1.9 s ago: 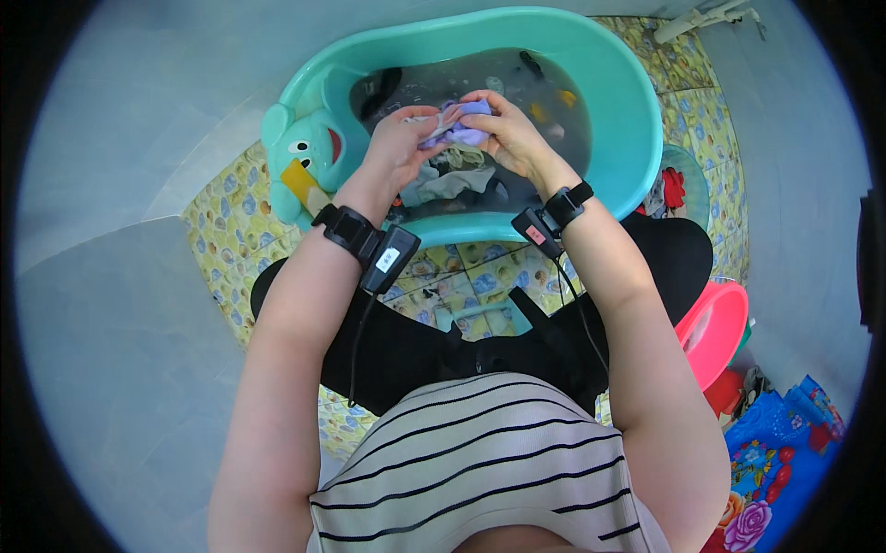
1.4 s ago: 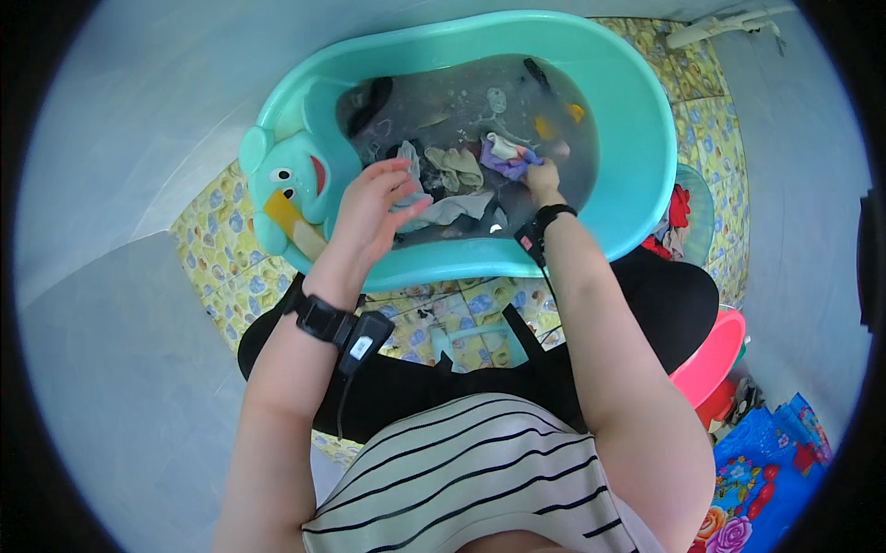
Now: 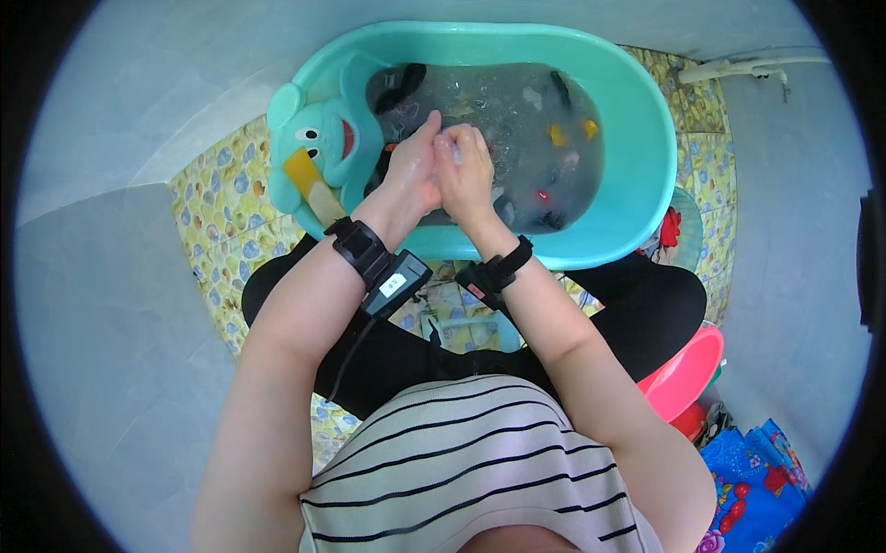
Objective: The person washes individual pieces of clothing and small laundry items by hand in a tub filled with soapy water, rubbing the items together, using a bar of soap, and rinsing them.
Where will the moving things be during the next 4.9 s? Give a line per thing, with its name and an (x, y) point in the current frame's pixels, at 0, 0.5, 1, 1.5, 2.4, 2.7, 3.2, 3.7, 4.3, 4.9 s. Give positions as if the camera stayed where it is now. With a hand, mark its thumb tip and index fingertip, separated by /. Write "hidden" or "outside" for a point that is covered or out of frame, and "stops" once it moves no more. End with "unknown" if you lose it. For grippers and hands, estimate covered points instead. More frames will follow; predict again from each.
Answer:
purple and white socks: (451, 147) (465, 150) (500, 165) (417, 187) (446, 164) (507, 154) (486, 144) (429, 170) (482, 154) (514, 146)
left hand: (438, 119)/(452, 133) (426, 141)/(429, 139) (439, 155)/(443, 154) (428, 135)/(435, 149) (433, 138)/(440, 137) (424, 155)/(420, 148) (437, 154)/(442, 156) (421, 135)/(431, 147) (438, 131)/(452, 136) (426, 150)/(413, 143)
right hand: (435, 146)/(444, 139) (484, 133)/(477, 139) (510, 181)/(516, 174) (408, 179)/(418, 168) (448, 124)/(441, 138) (513, 156)/(518, 151) (494, 161)/(498, 155) (416, 155)/(425, 160) (434, 140)/(440, 147) (523, 160)/(529, 156)

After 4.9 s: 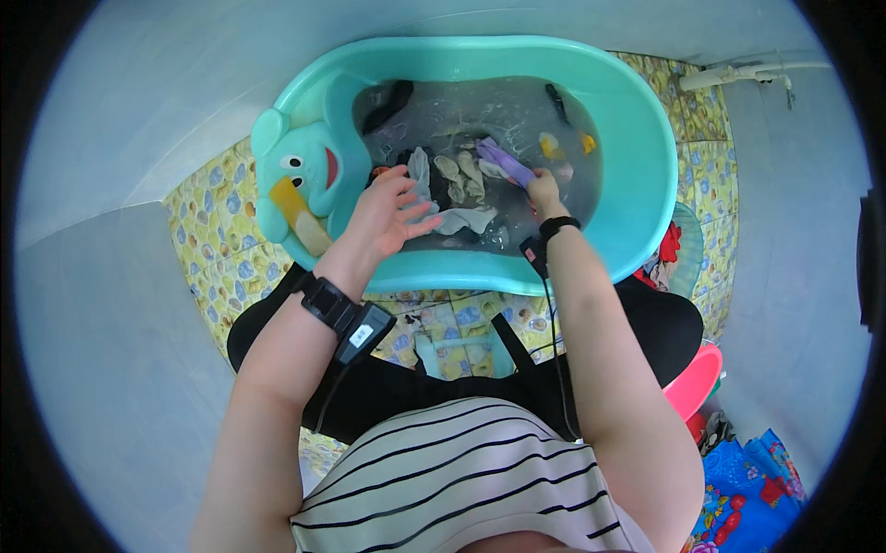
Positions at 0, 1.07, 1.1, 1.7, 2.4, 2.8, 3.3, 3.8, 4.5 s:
purple and white socks: (507, 163) (422, 193) (425, 190) (421, 203) (498, 188) (445, 194) (451, 168) (460, 203) (515, 215)
left hand: (410, 180)/(398, 169) (416, 155)/(431, 160) (416, 155)/(431, 159) (420, 166)/(431, 164) (416, 182)/(420, 178) (424, 181)/(429, 188) (441, 160)/(465, 166) (460, 163)/(468, 170) (519, 184)/(537, 192)
right hand: (517, 177)/(522, 173) (421, 165)/(430, 165) (423, 163)/(433, 160) (414, 167)/(418, 172) (494, 206)/(496, 195) (444, 193)/(459, 193) (429, 171)/(443, 162) (464, 167)/(466, 175) (525, 265)/(559, 168)

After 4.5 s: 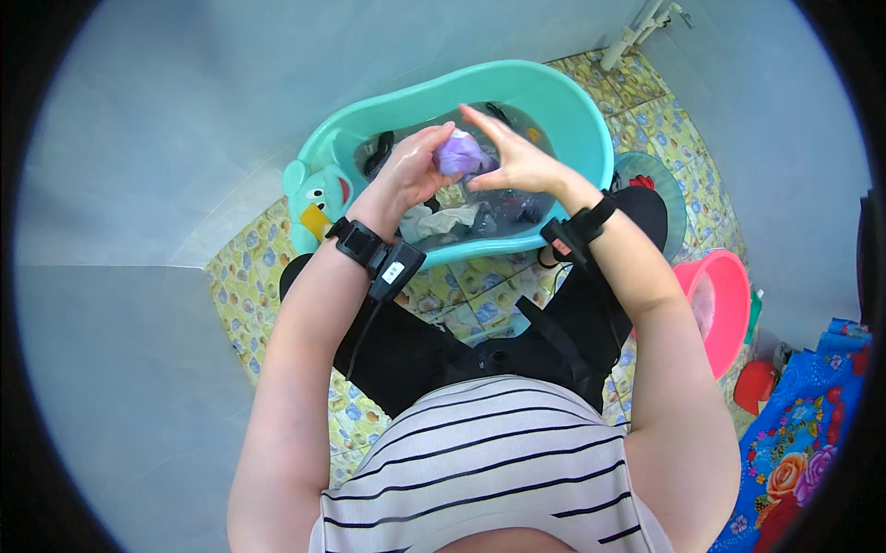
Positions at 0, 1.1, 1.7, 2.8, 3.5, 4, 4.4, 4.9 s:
purple and white socks: (461, 155) (505, 177) (464, 207) (489, 147) (635, 185) stops
left hand: (448, 125)/(465, 132) (509, 180)/(519, 168) (481, 211)/(481, 198) (475, 154)/(461, 119) (453, 150)/(457, 147) (379, 143)/(384, 138) (378, 160)/(386, 158) (379, 158)/(389, 154)
right hand: (476, 179)/(467, 108) (511, 159)/(494, 146) (476, 197)/(451, 171) (518, 153)/(521, 139) (652, 84)/(634, 74) (452, 215)/(463, 200) (441, 228)/(457, 207) (451, 213)/(458, 200)

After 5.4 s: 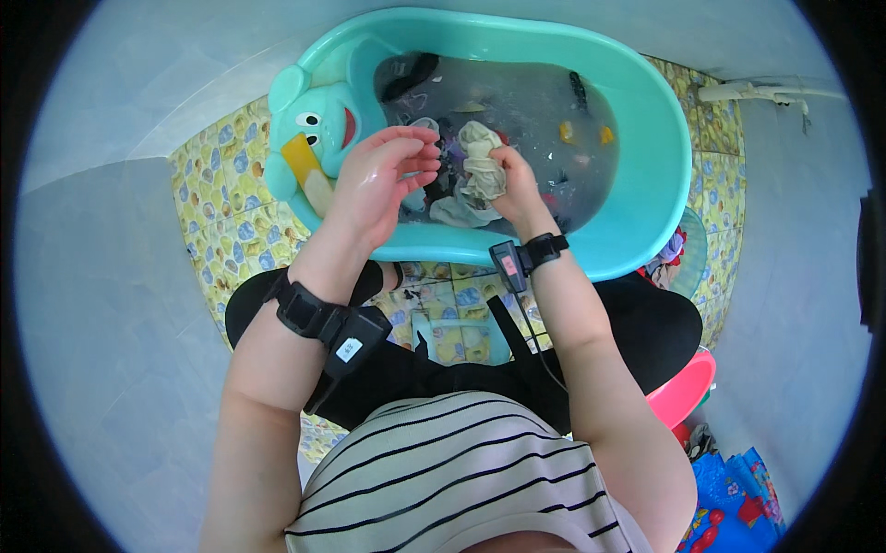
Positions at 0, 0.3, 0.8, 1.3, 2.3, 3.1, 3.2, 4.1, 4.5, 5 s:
cream socks: (482, 160) (486, 170) (589, 200) (581, 187) (582, 173) (594, 149) (602, 154) (555, 133) (532, 133) (588, 168)
left hand: (418, 140)/(432, 134) (477, 138)/(478, 135) (562, 120)/(569, 132) (554, 106)/(548, 125) (539, 103)/(554, 104) (530, 111)/(537, 101) (535, 119)/(542, 110) (493, 85)/(499, 73) (476, 84)/(486, 75) (529, 118)/(523, 129)
right hand: (492, 150)/(474, 140) (503, 164)/(485, 152) (594, 196)/(574, 182) (557, 184)/(571, 142) (582, 150)/(565, 144) (612, 125)/(584, 112) (612, 127)/(587, 112) (589, 143)/(595, 153) (611, 133)/(606, 129) (576, 134)/(557, 130)

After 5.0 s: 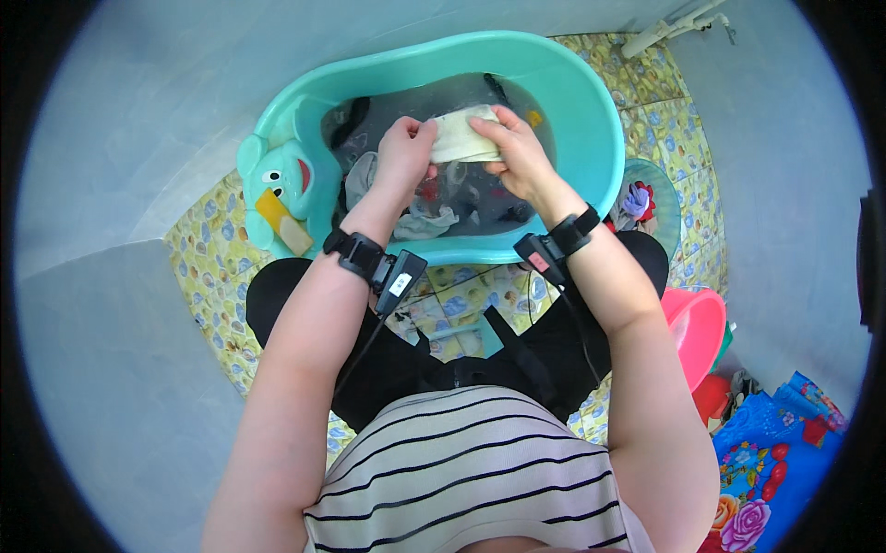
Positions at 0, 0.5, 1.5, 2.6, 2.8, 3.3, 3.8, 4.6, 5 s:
cream socks: (464, 135) hidden hidden hidden hidden (454, 155) (443, 158) (456, 142) (452, 144)
left hand: (434, 122)/(435, 133) (408, 125)/(425, 137) (413, 130)/(431, 137) (422, 121)/(441, 129) (434, 132)/(446, 134) (416, 103)/(432, 112) (433, 137)/(452, 149) (434, 122)/(453, 132) (419, 118)/(430, 127)
right hand: (471, 119)/(460, 123) (415, 130)/(418, 145) (425, 118)/(435, 105) (425, 156)/(429, 139) (434, 123)/(446, 113) (478, 135)/(465, 125) (446, 132)/(451, 138) (464, 83)/(458, 99) (455, 122)/(451, 131)

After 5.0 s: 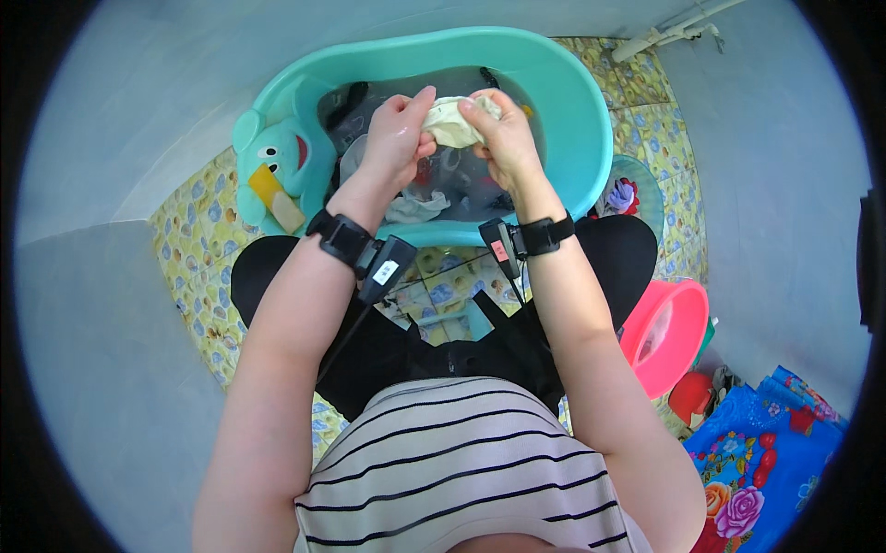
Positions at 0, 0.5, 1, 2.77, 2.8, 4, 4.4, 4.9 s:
cream socks: (455, 120) (446, 123) (455, 133) (466, 108) (458, 103) (458, 135) (466, 126) hidden
left hand: (425, 94)/(434, 105) (438, 102)/(447, 108) (418, 90)/(435, 106) (443, 89)/(458, 108) (431, 84)/(448, 103) (444, 108)/(455, 121) (434, 104)/(447, 116) (440, 110)/(449, 127)
right hand: (461, 99)/(454, 108) (440, 89)/(440, 103) (469, 109)/(455, 116) (475, 70)/(484, 67) (477, 69)/(481, 70) (450, 89)/(452, 110) (481, 91)/(474, 99) (446, 106)/(446, 124)

